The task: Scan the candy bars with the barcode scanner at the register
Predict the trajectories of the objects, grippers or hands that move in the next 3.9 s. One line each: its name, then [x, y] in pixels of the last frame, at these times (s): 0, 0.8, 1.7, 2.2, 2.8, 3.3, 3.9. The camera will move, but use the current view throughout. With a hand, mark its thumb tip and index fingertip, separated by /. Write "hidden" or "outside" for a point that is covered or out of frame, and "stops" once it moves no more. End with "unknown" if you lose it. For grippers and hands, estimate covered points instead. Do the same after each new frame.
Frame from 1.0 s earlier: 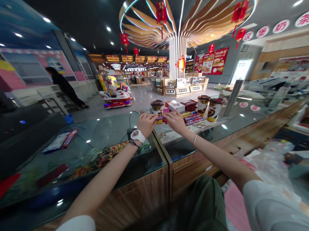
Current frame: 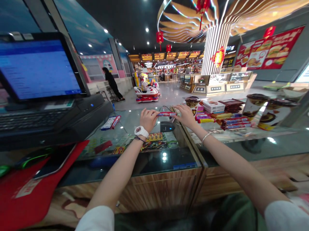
red candy bar: [165, 114] [165, 114] [166, 114] [166, 114] [164, 113] [164, 113] [152, 114]
left hand: [158, 116]/[160, 113] [159, 116]/[162, 114] [158, 117]/[162, 115] [159, 117]/[162, 115] [158, 117]/[161, 114] [156, 117]/[159, 115] [148, 118]/[150, 115]
right hand: [172, 115]/[172, 108] [171, 115]/[169, 112] [171, 112]/[175, 113] [172, 110]/[174, 113] [171, 112]/[173, 116] [172, 114]/[172, 115] [175, 127]/[164, 122]

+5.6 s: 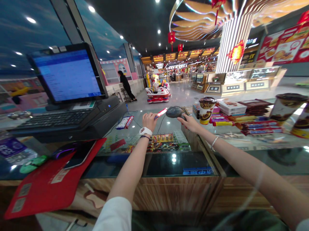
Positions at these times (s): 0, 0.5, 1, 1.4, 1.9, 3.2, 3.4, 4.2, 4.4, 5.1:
red candy bar: [159, 114] [159, 114] [160, 114] [162, 114] [162, 114] [142, 122] [138, 122] [133, 124] stops
black handheld barcode scanner: [175, 112] [175, 112] [174, 123] [181, 125] stops
left hand: [157, 118]/[158, 116] [156, 118]/[158, 115] [157, 118]/[158, 115] [159, 119]/[160, 115] [160, 119]/[161, 116] [142, 125]/[143, 125] [138, 125]/[139, 125] [132, 128]/[134, 127] [135, 129]/[135, 128] [129, 130]/[129, 126]
right hand: [175, 118]/[181, 122] [177, 118]/[179, 119] [180, 126]/[174, 119] [187, 126]/[178, 123] [189, 127]/[178, 124] [147, 123]/[142, 120] [139, 124]/[138, 124] [138, 125]/[137, 124] [139, 128]/[136, 126] [132, 132]/[130, 130]

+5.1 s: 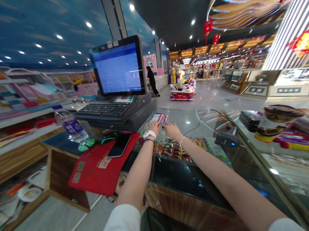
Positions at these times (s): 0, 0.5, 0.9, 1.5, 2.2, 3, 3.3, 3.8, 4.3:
left hand: [160, 125]/[160, 121] [157, 125]/[159, 122] [156, 126]/[159, 121] [160, 125]/[164, 119] [197, 133]/[199, 124] outside outside outside outside
right hand: [164, 128]/[161, 126] [163, 128]/[159, 123] [164, 128]/[160, 123] [166, 132]/[164, 123] [208, 137]/[202, 124] outside outside outside outside

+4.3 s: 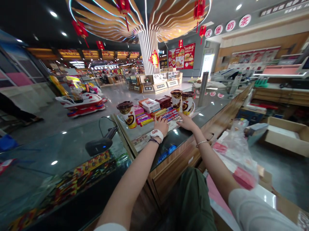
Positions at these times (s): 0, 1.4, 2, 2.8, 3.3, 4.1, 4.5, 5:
red candy bar: [171, 119] [139, 122] [88, 133] [78, 143] [82, 142] [92, 141] [92, 139] [90, 140]
left hand: [168, 124]/[168, 121] [127, 129]/[132, 126] [88, 140]/[92, 129] [84, 143]/[91, 135] [86, 145]/[96, 137] [95, 144]/[101, 135] [90, 146]/[99, 136] [83, 147]/[97, 136]
right hand: [177, 122]/[176, 113] [147, 122]/[144, 119] [99, 133]/[94, 130] [98, 131]/[101, 129] [97, 133]/[108, 131] [101, 126]/[109, 132] [101, 125]/[107, 132] [101, 129]/[108, 133]

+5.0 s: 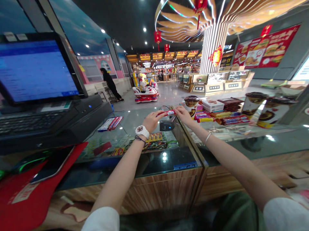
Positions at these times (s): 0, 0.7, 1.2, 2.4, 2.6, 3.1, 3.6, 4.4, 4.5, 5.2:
red candy bar: [164, 114] [154, 114] [150, 114] [146, 112] [145, 113] [146, 112] [148, 113] [149, 113] [148, 112] [135, 124]
black handheld barcode scanner: [167, 126] [167, 125] [167, 125] [162, 112] [162, 112] [163, 110] [167, 123] [171, 124] stops
left hand: [158, 118]/[167, 113] [150, 118]/[155, 114] [146, 118]/[152, 115] [144, 117]/[148, 113] [144, 117]/[148, 113] [145, 117]/[149, 113] [146, 118]/[150, 114] [146, 118]/[151, 114] [146, 117]/[150, 113] [136, 128]/[137, 125]
right hand: [173, 108]/[174, 114] [175, 125]/[165, 121] [174, 124]/[164, 121] [163, 119]/[166, 120] [163, 119]/[165, 119] [165, 120]/[164, 113] [174, 124]/[164, 119] [179, 123]/[169, 119] [179, 120]/[169, 115] [141, 125]/[136, 124]

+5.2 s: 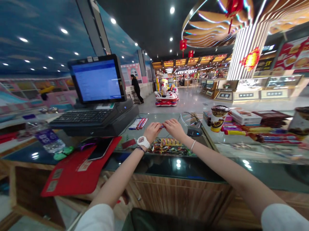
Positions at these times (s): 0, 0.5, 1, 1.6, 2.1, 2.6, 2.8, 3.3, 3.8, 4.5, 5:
red candy bar: [162, 125] [146, 123] [141, 119] [137, 122] [139, 123] [139, 123] [138, 123] [141, 121] stops
left hand: [161, 129]/[162, 127] [143, 129]/[147, 126] [138, 123]/[140, 121] [135, 127]/[136, 124] [137, 127]/[138, 126] [137, 127]/[138, 126] [136, 125]/[137, 124] [142, 124]/[143, 119] [168, 128]/[170, 120] [224, 143]/[229, 135] [260, 142]/[265, 135]
right hand: [165, 127]/[162, 125] [153, 122]/[150, 120] [145, 127]/[141, 119] [139, 128]/[141, 124] [138, 129]/[140, 125] [138, 130]/[140, 125] [137, 130]/[139, 124] [145, 132]/[145, 123] [175, 133]/[172, 122] [238, 148]/[234, 134] [271, 143]/[270, 131]

